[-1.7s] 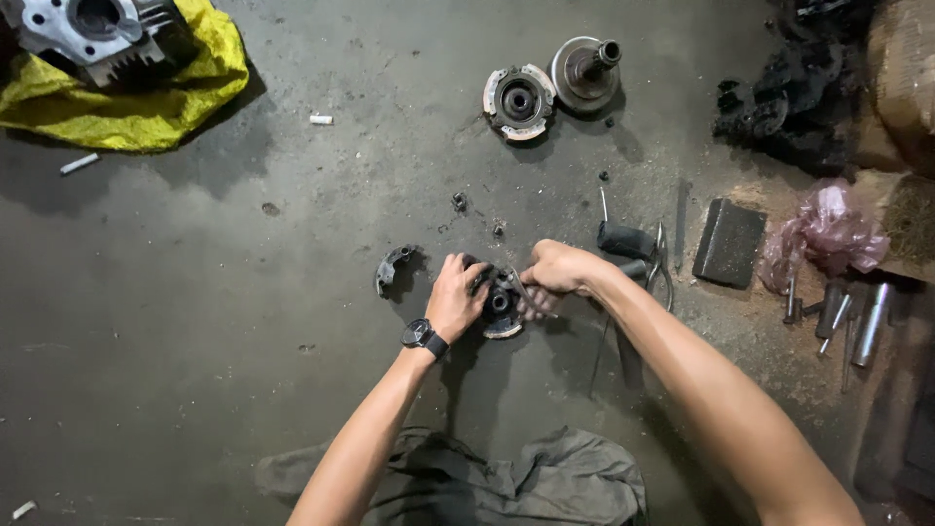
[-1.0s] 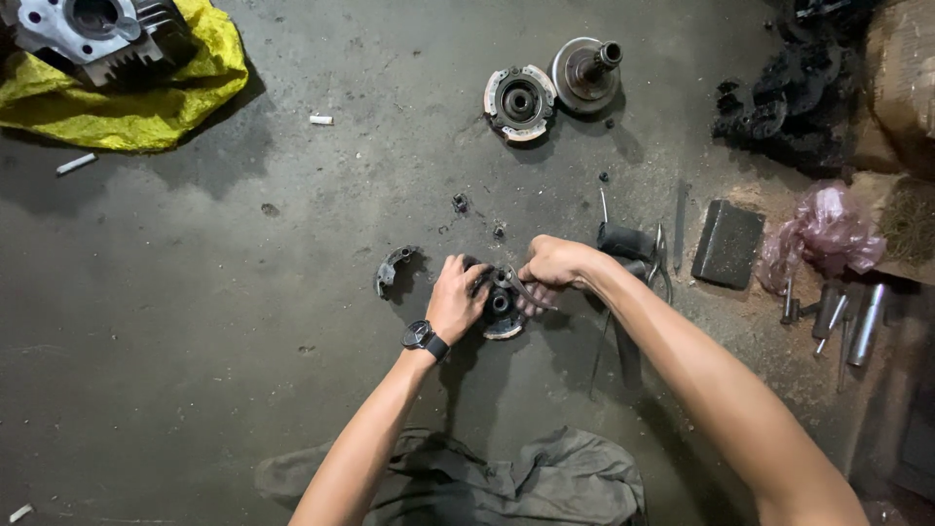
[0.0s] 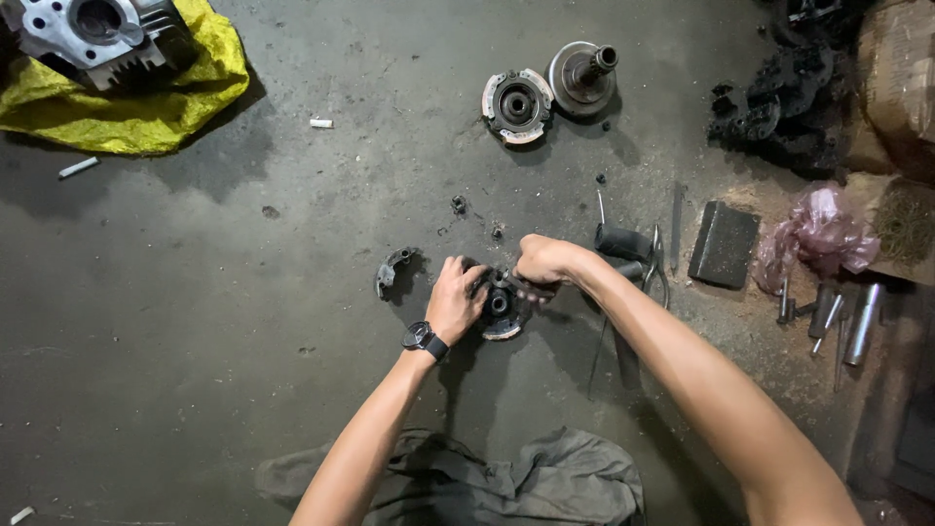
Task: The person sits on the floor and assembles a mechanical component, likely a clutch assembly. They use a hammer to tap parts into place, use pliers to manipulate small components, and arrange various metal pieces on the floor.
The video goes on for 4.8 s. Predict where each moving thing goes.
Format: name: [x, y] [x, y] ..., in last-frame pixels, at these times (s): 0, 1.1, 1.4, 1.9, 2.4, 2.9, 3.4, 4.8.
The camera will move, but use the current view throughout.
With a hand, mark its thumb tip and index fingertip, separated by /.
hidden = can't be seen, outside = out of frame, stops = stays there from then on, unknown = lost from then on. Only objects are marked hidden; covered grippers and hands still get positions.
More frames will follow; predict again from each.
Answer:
slip-joint metal pliers: [526, 286] [524, 288] [523, 285] [522, 283] [521, 270] [498, 227] [588, 198] [516, 247]
round clutch plate with shoes: [497, 304] [496, 300] [497, 300] [496, 301] [495, 296] [495, 288] [494, 281] [494, 281]
left hand: [483, 290]/[486, 267] [482, 285]/[484, 265] [483, 286]/[484, 264] [484, 285]/[485, 265] [479, 281]/[479, 259] [494, 323]/[467, 258] [422, 205]/[425, 199] [497, 235]/[494, 228]
right hand: [519, 275]/[518, 288] [510, 276]/[517, 291] [511, 269]/[516, 288] [510, 273]/[522, 288] [515, 256]/[524, 280] [494, 239]/[502, 247] [566, 210]/[570, 216] [517, 260]/[517, 265]

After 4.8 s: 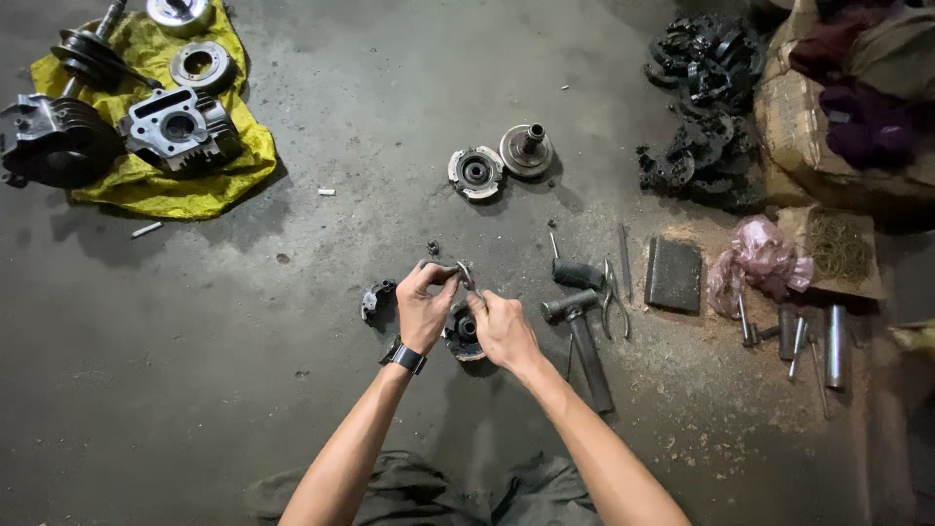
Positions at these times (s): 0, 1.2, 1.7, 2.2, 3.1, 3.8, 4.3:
slip-joint metal pliers: [472, 286] [517, 285] [481, 297] [538, 286] [506, 334] [504, 328] [506, 323]
left hand: [455, 277]/[452, 270] [440, 329]/[437, 327] [456, 312]/[460, 312] [461, 293]/[458, 290] [470, 311]/[473, 296] stops
right hand: [470, 294]/[477, 304] [507, 296]/[509, 305] [472, 316]/[466, 318] [520, 286]/[520, 291] [506, 314]/[501, 330] [500, 312]/[500, 331] [497, 310]/[504, 327]

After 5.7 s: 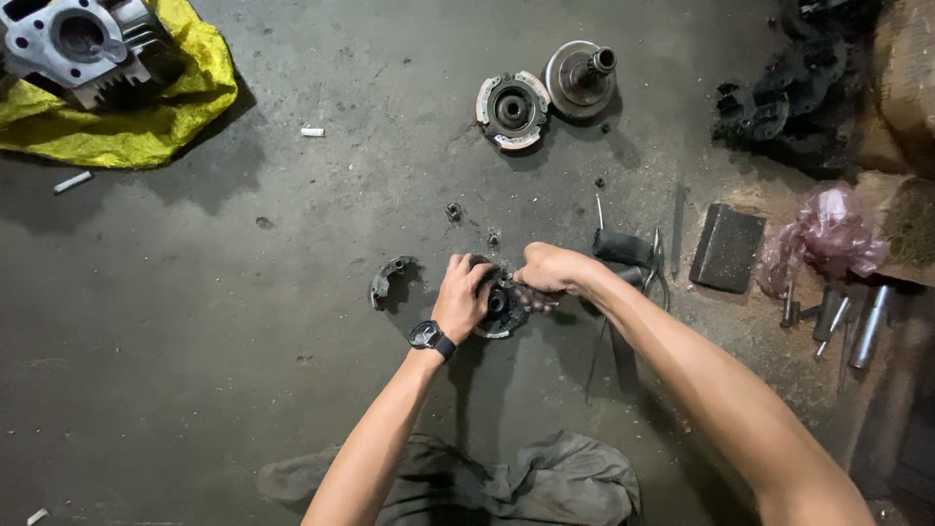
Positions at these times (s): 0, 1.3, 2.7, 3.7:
right hand: [516, 278]/[525, 295] [517, 276]/[526, 292] [518, 276]/[523, 295] [523, 283]/[536, 280]

